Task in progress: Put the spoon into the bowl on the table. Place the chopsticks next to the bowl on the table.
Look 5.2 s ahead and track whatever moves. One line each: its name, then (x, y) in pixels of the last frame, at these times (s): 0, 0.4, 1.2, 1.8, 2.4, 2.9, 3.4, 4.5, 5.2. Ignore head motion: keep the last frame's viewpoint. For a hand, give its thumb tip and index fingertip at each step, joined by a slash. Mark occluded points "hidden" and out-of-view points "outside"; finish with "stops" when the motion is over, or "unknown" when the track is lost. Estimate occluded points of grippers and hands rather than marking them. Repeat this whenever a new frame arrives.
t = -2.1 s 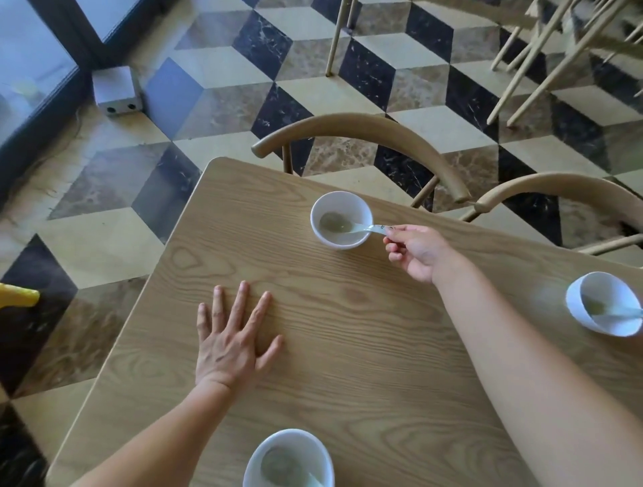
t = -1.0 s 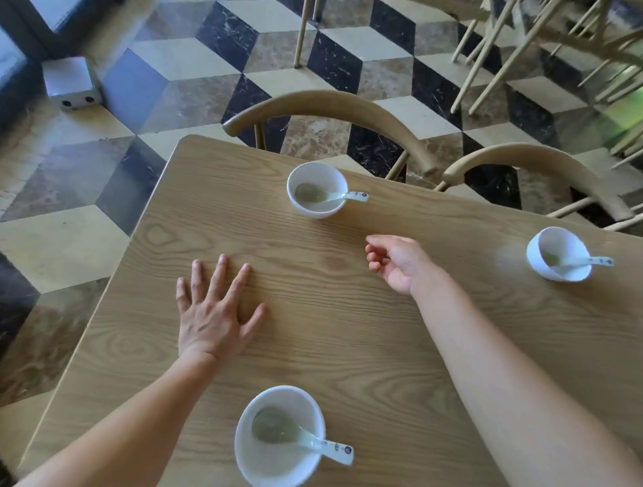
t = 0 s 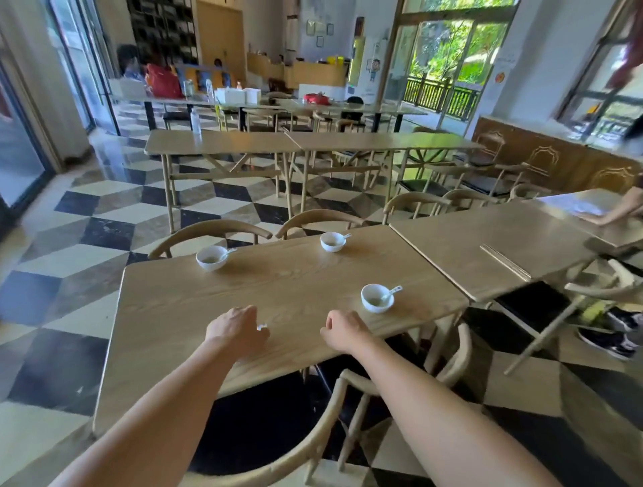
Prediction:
bunch of wooden chopsticks: (505, 262) (505, 262) (505, 262) (505, 262) (504, 257) (488, 264) (480, 258) (498, 321) (466, 329)
left hand: (264, 324)/(252, 323) (353, 348)/(341, 341) (544, 344)/(528, 339) (553, 278)/(541, 280) (510, 263)/(506, 265) (505, 273)/(490, 269) (489, 240)/(499, 244) (509, 294)/(508, 297) (467, 294)/(469, 299)
right hand: (326, 328)/(330, 329) (424, 353)/(430, 356) (595, 367)/(594, 371) (588, 300)/(589, 307) (528, 261)/(529, 263) (511, 269)/(512, 265) (510, 255)/(501, 257) (538, 313)/(536, 320) (484, 312)/(482, 316)

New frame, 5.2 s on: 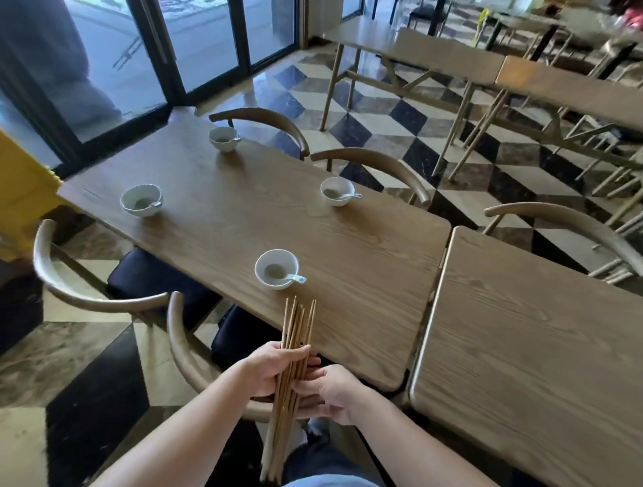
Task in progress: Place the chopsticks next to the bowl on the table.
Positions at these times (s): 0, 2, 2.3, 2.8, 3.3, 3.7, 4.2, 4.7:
bunch of wooden chopsticks: (288, 387) (231, 286) (227, 290) (220, 298) (229, 295) (280, 296) (294, 294) (278, 301)
left hand: (310, 351)/(316, 361) (259, 254)/(259, 258) (256, 257)/(256, 263) (250, 265)/(249, 271) (257, 262)/(255, 267) (294, 263)/(300, 265) (307, 263)/(315, 266) (301, 277)/(307, 283)

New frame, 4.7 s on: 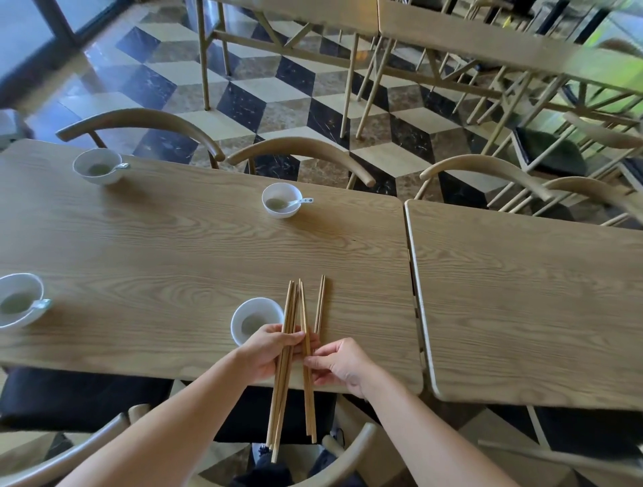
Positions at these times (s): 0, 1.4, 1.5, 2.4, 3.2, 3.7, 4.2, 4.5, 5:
bunch of wooden chopsticks: (282, 370) (267, 306) (272, 298) (284, 300) (279, 300) (281, 303) (282, 305) (281, 312) (303, 315)
pair of wooden chopsticks: (307, 362) (333, 258) (332, 246) (329, 228) stops
left hand: (304, 337)/(313, 339) (280, 276)/(287, 276) (285, 269)/(291, 269) (299, 272)/(303, 272) (294, 274)/(299, 274) (298, 278)/(302, 279) (299, 281)/(303, 281) (298, 286)/(303, 286) (315, 275)/(327, 279)
right hand: (304, 364)/(305, 364) (331, 265)/(335, 260) (330, 253)/(335, 247) (326, 233)/(332, 232) (320, 233)/(326, 233) (329, 233)/(328, 232) (326, 231)/(331, 230) (328, 229)/(336, 231) (330, 293)/(326, 299)

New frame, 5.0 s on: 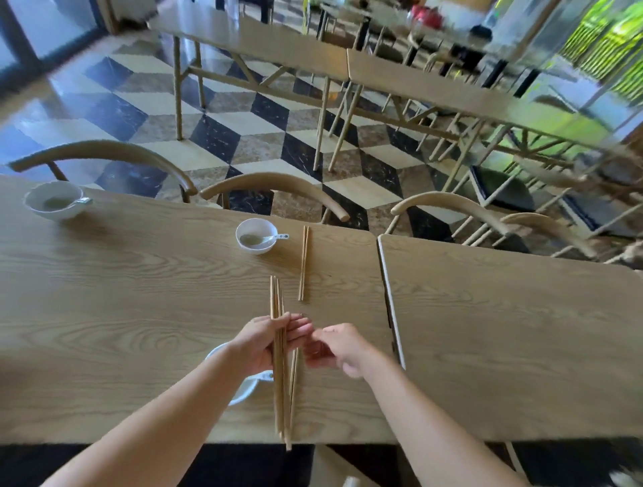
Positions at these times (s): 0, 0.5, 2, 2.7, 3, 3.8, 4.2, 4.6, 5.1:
bunch of wooden chopsticks: (279, 362) outside outside outside outside outside outside stops
pair of wooden chopsticks: hidden outside outside (14, 411) (56, 377) (51, 371) (51, 364) (52, 362) (43, 362)
left hand: (292, 317)/(305, 321) (301, 442)/(319, 436) outside outside outside outside outside stops
right hand: (308, 337)/(304, 344) outside outside outside (40, 385)/(31, 395) (35, 380)/(32, 382) (32, 372)/(30, 369) (32, 370)/(31, 368) (32, 371)/(15, 371)

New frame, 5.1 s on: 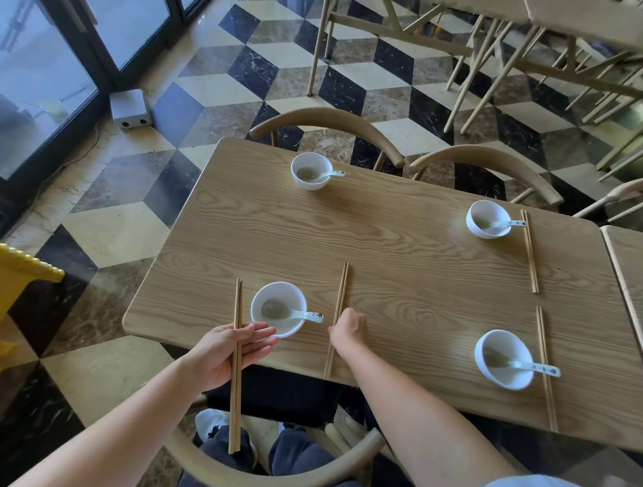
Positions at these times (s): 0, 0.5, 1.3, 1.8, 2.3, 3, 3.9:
bunch of wooden chopsticks: (237, 365) (239, 362) (296, 318) (316, 308) (329, 283) (361, 204) (356, 203)
left hand: (256, 328)/(270, 330) (259, 325)/(273, 327) (311, 278)/(324, 284) (321, 294)/(322, 293) (334, 263)/(336, 268) (261, 235)/(246, 217) (261, 237)/(245, 218)
right hand: (338, 327)/(340, 328) (336, 326)/(340, 328) (291, 348)/(287, 345) (311, 335)/(313, 343) (327, 307)/(329, 312) (355, 224)/(359, 221) (354, 217)/(358, 220)

